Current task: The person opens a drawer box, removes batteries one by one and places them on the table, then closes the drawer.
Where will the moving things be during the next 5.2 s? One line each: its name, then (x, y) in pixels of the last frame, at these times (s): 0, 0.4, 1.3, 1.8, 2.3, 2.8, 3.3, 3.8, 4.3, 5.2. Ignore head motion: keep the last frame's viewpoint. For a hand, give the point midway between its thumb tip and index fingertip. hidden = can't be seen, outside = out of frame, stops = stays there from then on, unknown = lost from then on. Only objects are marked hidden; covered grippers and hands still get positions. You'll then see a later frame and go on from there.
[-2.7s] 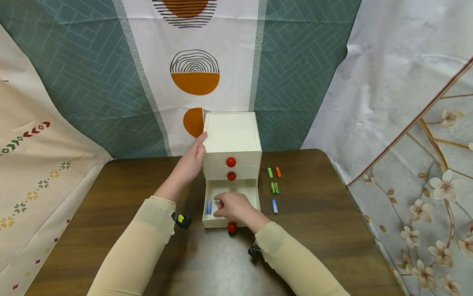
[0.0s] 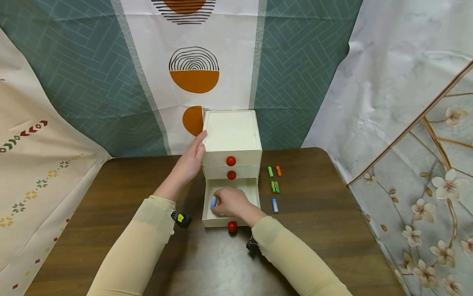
blue and white battery: (214, 202) (220, 198) (243, 194) (256, 192) (271, 194) (281, 202) (282, 206) stops
right hand: (213, 208) (217, 201) (241, 199) (254, 197) (269, 196) (280, 205) (281, 209) (279, 209) (279, 207) (280, 173)

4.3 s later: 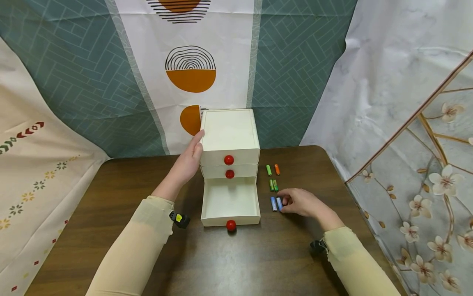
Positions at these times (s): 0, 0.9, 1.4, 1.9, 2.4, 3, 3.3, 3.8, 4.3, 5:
right hand: (278, 205) (279, 172) (276, 170) (273, 170) (271, 170) (274, 172) (279, 179) (282, 198) (280, 205) (277, 202)

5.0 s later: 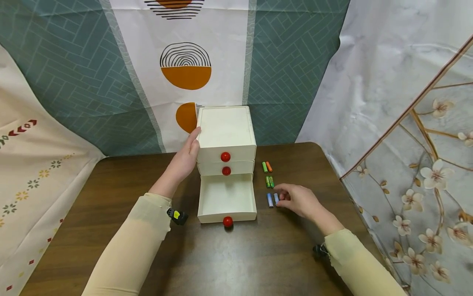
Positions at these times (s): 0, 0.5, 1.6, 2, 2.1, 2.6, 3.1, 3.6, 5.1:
right hand: (273, 199) (255, 210) (227, 228) (225, 226) (224, 225) (224, 222) (225, 214) (224, 210) (222, 211)

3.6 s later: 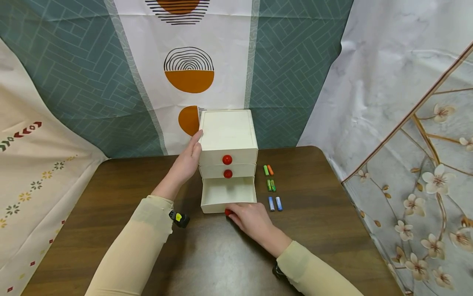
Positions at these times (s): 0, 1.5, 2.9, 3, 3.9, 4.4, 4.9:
white drawer with red knob: (228, 196) (228, 195) (228, 186) stops
right hand: (225, 213) (223, 214) (223, 194) (223, 193) (223, 187) stops

